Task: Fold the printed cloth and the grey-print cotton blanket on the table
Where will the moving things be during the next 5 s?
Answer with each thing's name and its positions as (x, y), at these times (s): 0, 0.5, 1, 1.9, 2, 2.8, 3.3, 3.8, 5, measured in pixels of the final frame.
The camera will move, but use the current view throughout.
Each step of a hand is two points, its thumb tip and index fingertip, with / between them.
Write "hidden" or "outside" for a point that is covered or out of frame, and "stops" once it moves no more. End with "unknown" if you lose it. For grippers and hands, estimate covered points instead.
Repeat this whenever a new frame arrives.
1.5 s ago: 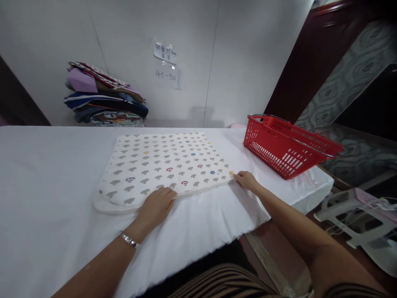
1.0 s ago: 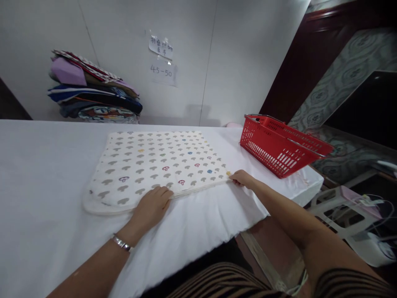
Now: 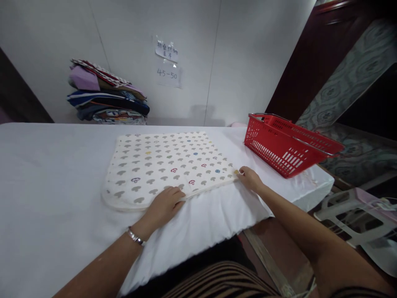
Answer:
left hand: (183, 201)/(185, 201) (203, 187)/(203, 191) (204, 186)/(203, 190) (206, 186)/(203, 190) (206, 186)/(203, 190) (206, 187)/(204, 189) (205, 189)/(205, 191) (206, 187)/(205, 192) (199, 191)/(208, 186)
right hand: (239, 175)/(239, 174) (224, 182)/(220, 181) (224, 181)/(221, 181) (224, 184)/(220, 181) (224, 183)/(220, 180) (224, 181)/(220, 180) (223, 182)/(220, 183) (224, 183)/(220, 183) (226, 181)/(223, 183)

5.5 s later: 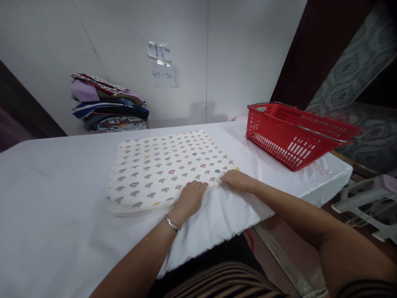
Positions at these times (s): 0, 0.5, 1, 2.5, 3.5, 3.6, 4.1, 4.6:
white mushroom-print cotton blanket: (167, 165) (166, 165) (166, 165) (163, 166) (166, 165) (167, 165) (179, 166) (179, 168)
left hand: (197, 194)/(207, 189) (198, 195)/(206, 192) (201, 196)/(205, 196) (200, 194)/(205, 195) (198, 195)/(204, 197) (199, 196)/(205, 198) (202, 200)/(203, 201) (189, 209)/(192, 205)
right hand: (227, 182)/(222, 183) (227, 184)/(221, 183) (235, 166)/(234, 170) (232, 170)/(240, 174) (236, 171)/(242, 171) (238, 171)/(243, 170) (240, 175)/(241, 169) (232, 185)/(225, 175)

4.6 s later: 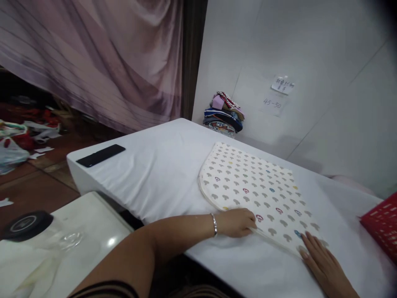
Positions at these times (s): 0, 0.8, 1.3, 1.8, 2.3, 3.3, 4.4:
white mushroom-print cotton blanket: (254, 187) (255, 184) (249, 179) (242, 179) (239, 180) (237, 176) (238, 177)
left hand: (252, 234)/(256, 233) (205, 176)/(203, 179) (200, 175)/(198, 176) (201, 170)/(200, 177) (199, 175)/(198, 176) stops
right hand: (305, 256)/(300, 236) (220, 195)/(218, 181) (210, 197)/(207, 183) (218, 165)/(214, 164) (211, 157)/(207, 157) stops

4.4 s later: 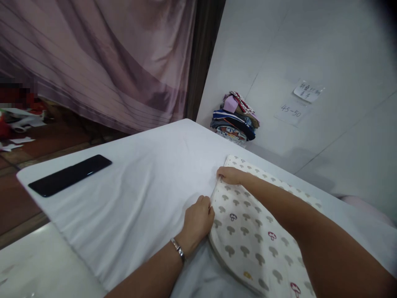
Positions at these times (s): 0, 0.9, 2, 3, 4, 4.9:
left hand: (209, 208)/(209, 208) (213, 209)/(216, 200) (218, 215)/(220, 215) (211, 209)/(211, 213) (211, 215)/(211, 212) (205, 211)/(207, 201)
right hand: (224, 178)/(218, 178) (227, 183)/(221, 183) (232, 181)/(228, 183) (226, 182)/(223, 181) (225, 182)/(222, 183) (222, 178)/(217, 178)

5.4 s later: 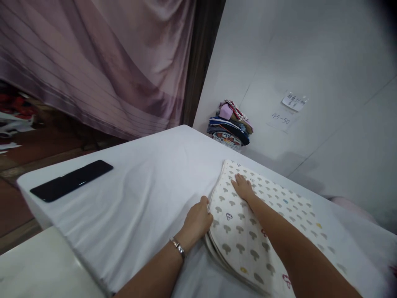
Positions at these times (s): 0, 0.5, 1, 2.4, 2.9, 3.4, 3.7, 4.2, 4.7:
white mushroom-print cotton blanket: (265, 216) (265, 217) (267, 217) (294, 241) (295, 240) (295, 242) stops
left hand: (206, 215)/(208, 206) (206, 216)/(210, 204) (205, 214)/(208, 203) (215, 237)/(213, 243) (217, 237)/(210, 243) (217, 239)/(211, 245) (217, 238)/(210, 246) (218, 240)/(213, 247) (217, 240)/(214, 250)
right hand: (232, 180)/(233, 175) (225, 178)/(228, 172) (213, 196)/(216, 185) (219, 246)/(215, 245) (226, 243)/(223, 246) (220, 248)/(220, 252) (219, 252)/(218, 251) (223, 246)/(217, 242) (229, 243)/(220, 237)

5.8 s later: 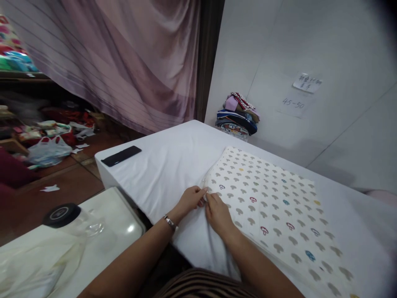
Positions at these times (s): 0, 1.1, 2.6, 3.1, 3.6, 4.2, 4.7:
white mushroom-print cotton blanket: (267, 199) (268, 195) (252, 184) (256, 187) (262, 191) (262, 194) (267, 196)
left hand: (208, 189)/(203, 196) (204, 181)/(202, 181) unknown
right hand: (209, 204)/(202, 197) (206, 208)/(200, 204) outside (351, 292)/outside (356, 296)/outside outside (296, 262)/(288, 258)

